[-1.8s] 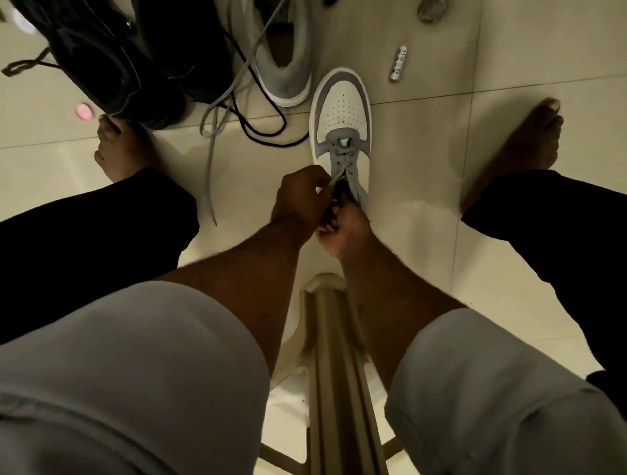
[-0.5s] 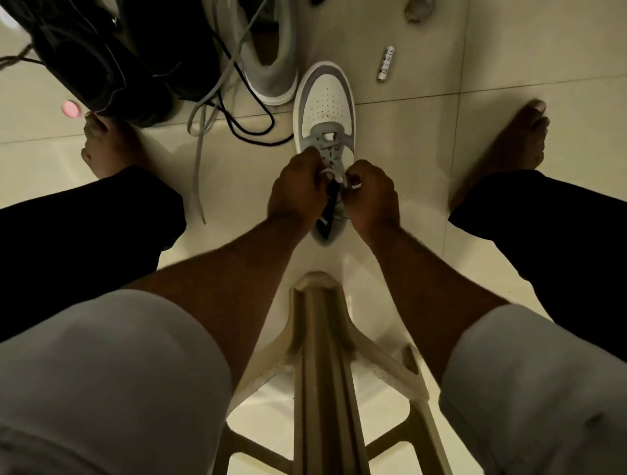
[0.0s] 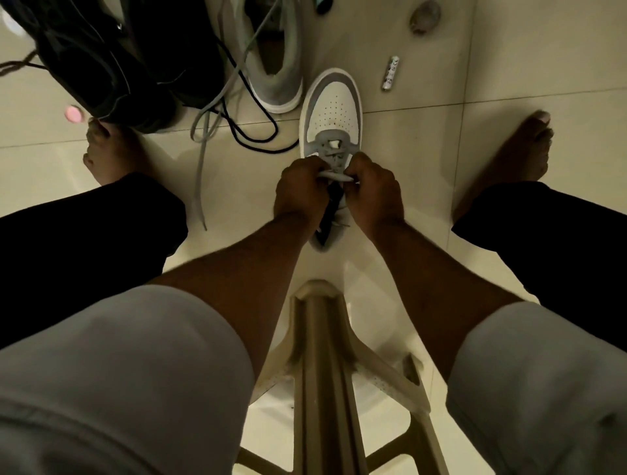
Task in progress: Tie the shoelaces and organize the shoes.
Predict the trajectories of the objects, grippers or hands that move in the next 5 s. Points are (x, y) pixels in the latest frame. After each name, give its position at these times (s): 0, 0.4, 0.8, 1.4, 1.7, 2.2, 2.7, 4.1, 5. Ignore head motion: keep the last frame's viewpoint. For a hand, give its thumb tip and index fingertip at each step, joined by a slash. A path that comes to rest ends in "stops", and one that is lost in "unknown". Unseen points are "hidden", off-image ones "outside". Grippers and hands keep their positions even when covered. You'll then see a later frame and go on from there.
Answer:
white and grey sneaker: (331, 152) (351, 111) (384, 45) (384, 19) (379, 52) stops
white and grey sneaker: (269, 41) (269, 41) (269, 41) outside (285, 119) (290, 132) (286, 150) (300, 128) (306, 132)
left hand: (319, 174)/(326, 171) (349, 121)/(349, 128) (365, 57)/(379, 48) (273, 108)/(264, 87) (313, 192)/(313, 194) (281, 168)/(276, 179) (172, 235)/(144, 229) (287, 164)/(287, 156) (307, 180)/(308, 174)
right hand: (345, 178)/(347, 172) (372, 122)/(375, 115) (402, 52)/(405, 45) (333, 62)/(326, 31) (298, 135)/(306, 108) (333, 159)/(326, 137) (460, 186)/(474, 147) (305, 157)/(296, 152) (339, 188)/(332, 178)

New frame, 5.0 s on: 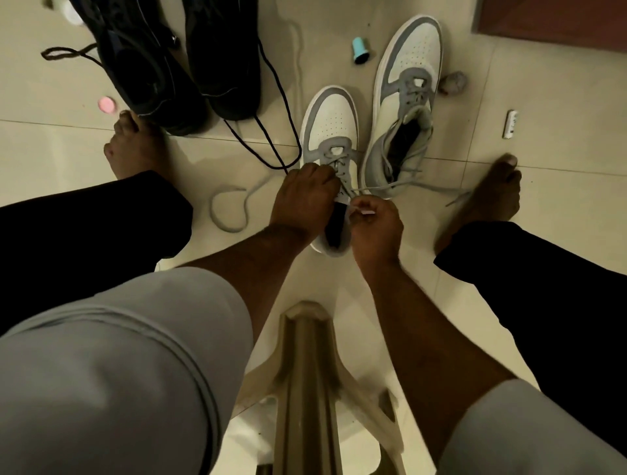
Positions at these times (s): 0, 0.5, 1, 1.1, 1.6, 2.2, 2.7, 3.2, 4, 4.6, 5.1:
white and grey sneaker: (330, 160) (326, 173) (326, 169) (324, 167) (325, 174) (332, 190) outside (335, 377) (328, 199) (319, 176) (318, 171)
left hand: (324, 203)/(325, 197) (340, 178)/(340, 170) (332, 181)/(332, 176) (329, 166)/(326, 168) (325, 178)/(315, 183) (306, 179)/(315, 172) (428, 385)/(484, 326) (400, 290)/(404, 256) (303, 152)/(308, 163) (319, 211)/(314, 216) (306, 210)/(314, 199)
right hand: (353, 215)/(348, 205) (358, 202)/(357, 193) (351, 198)/(347, 199) (348, 197)/(347, 197) (360, 199)/(362, 200) (386, 197)/(389, 199) (390, 279)/(396, 351) (442, 328)/(426, 326) (360, 189)/(356, 192) (334, 219)/(328, 215) (327, 224)/(323, 211)

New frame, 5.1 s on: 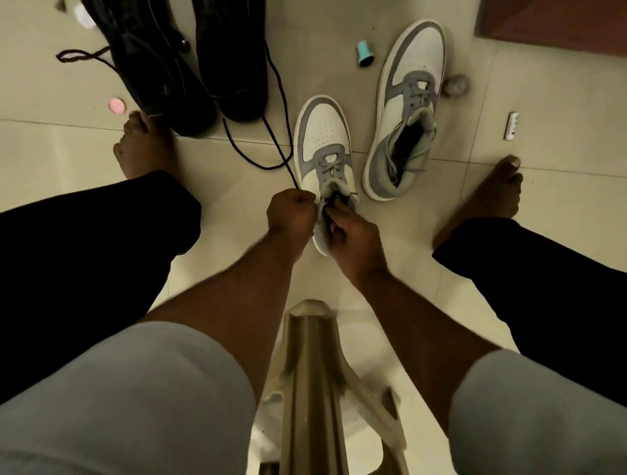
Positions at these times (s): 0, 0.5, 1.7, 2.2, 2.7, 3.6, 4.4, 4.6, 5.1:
white and grey sneaker: (407, 110) (407, 110) (407, 110) (407, 120) (421, 120) stops
white and grey sneaker: (326, 171) (327, 172) (334, 151) (348, 139) (360, 134) stops
black sneaker: (231, 44) (231, 44) (231, 44) (231, 44) (231, 44) (282, 143) (283, 152) (282, 168) (281, 163)
left hand: (313, 209)/(321, 199) (324, 206)/(333, 189) (328, 170)/(321, 144) (351, 227)/(360, 194) (301, 121)/(304, 123) (305, 155)/(286, 175) (247, 168)/(237, 191) (226, 173)/(209, 192) (248, 190)/(261, 164)
right hand: (333, 223)/(329, 211) (340, 193)/(343, 167) (368, 182)/(369, 164) (400, 203)/(404, 193) (326, 130)/(325, 128) (325, 190)/(322, 192) (326, 203)/(341, 207) (370, 219)/(389, 222) (371, 182)/(369, 174)

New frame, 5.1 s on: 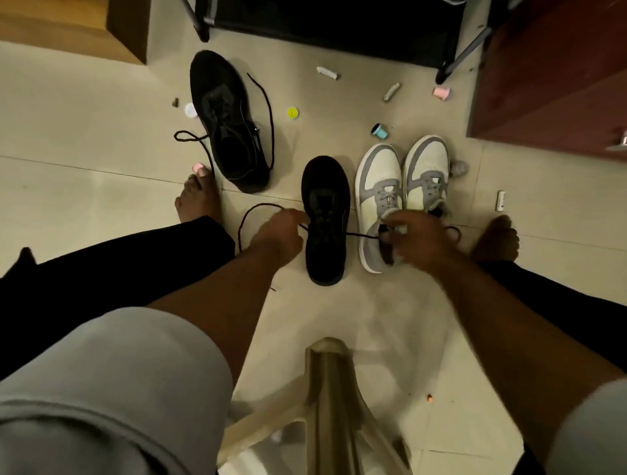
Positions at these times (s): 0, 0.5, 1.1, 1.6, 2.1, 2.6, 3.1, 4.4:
black sneaker: (325, 219) (329, 215) (328, 215) (334, 218) (340, 234) (334, 242) (332, 236) (328, 209)
left hand: (296, 237)/(306, 218) (301, 225)/(301, 230) (315, 243)/(308, 239) (341, 256)/(326, 257) (364, 343)/(367, 338) (360, 266)/(382, 240) (331, 226)/(332, 214) (326, 226)/(319, 220)
right hand: (393, 237)/(390, 231) (357, 235)/(352, 237) (335, 243)/(342, 245) (341, 260)/(342, 283) (354, 266)/(332, 270) (378, 234)/(365, 268) (376, 266)/(374, 279) (327, 263)/(324, 262)

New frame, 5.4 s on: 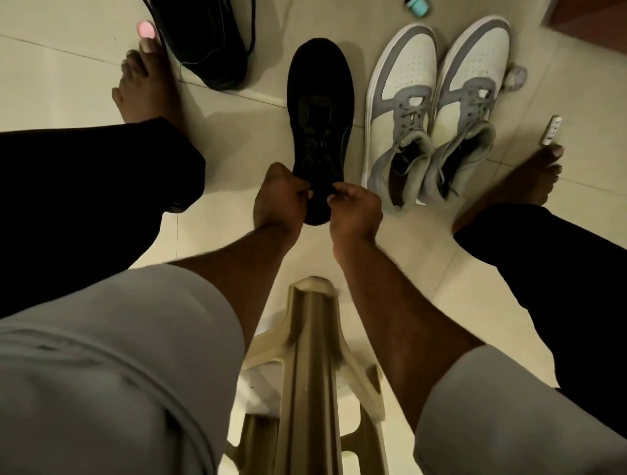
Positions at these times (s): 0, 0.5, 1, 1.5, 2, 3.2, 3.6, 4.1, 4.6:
black sneaker: (319, 129) (320, 127) (312, 134) (314, 128) (341, 72) (336, 82) stops
black sneaker: (201, 35) (201, 35) (201, 35) (201, 35) (201, 35) (183, 13) (264, 184) (236, 285) (173, 327)
left hand: (303, 189)/(299, 182) (292, 192)/(298, 176) (319, 182)/(312, 203) (320, 161)/(293, 142) (331, 123)/(322, 85) outside/(168, 6) (222, 211)/(216, 224) (151, 312)/(148, 342) outside/(321, 455)
right hand: (330, 201)/(332, 187) (311, 192)/(308, 188) (337, 199)/(353, 170) (321, 178)/(338, 163) (355, 113)/(367, 98) (248, 27)/(267, 76) (320, 216)/(337, 244) (369, 302)/(380, 338) (297, 415)/outside

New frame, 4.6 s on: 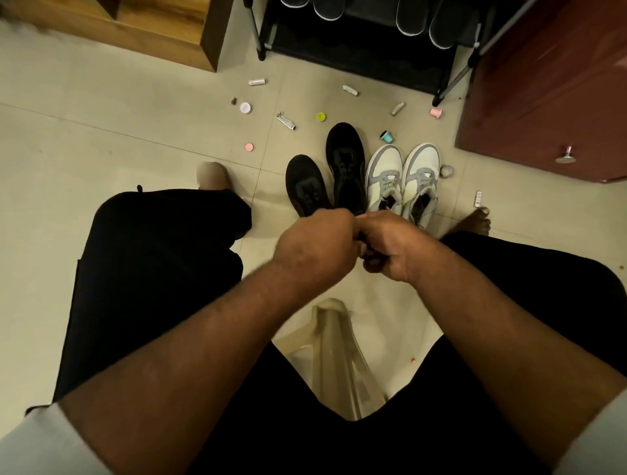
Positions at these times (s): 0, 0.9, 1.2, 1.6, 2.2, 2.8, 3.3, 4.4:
left hand: (362, 241)/(353, 245) (326, 176)/(319, 181) (297, 158)/(299, 167) (308, 191)/(310, 193) (333, 228)/(336, 223) (322, 230)/(325, 217) (322, 229)/(325, 225) (316, 219)/(305, 193)
right hand: (344, 231)/(350, 234) (365, 207)/(363, 211) (315, 197)/(309, 197) (320, 210)/(317, 222) (338, 215)/(333, 220) (332, 227)/(331, 232) (336, 235)/(331, 231) (322, 218)/(330, 220)

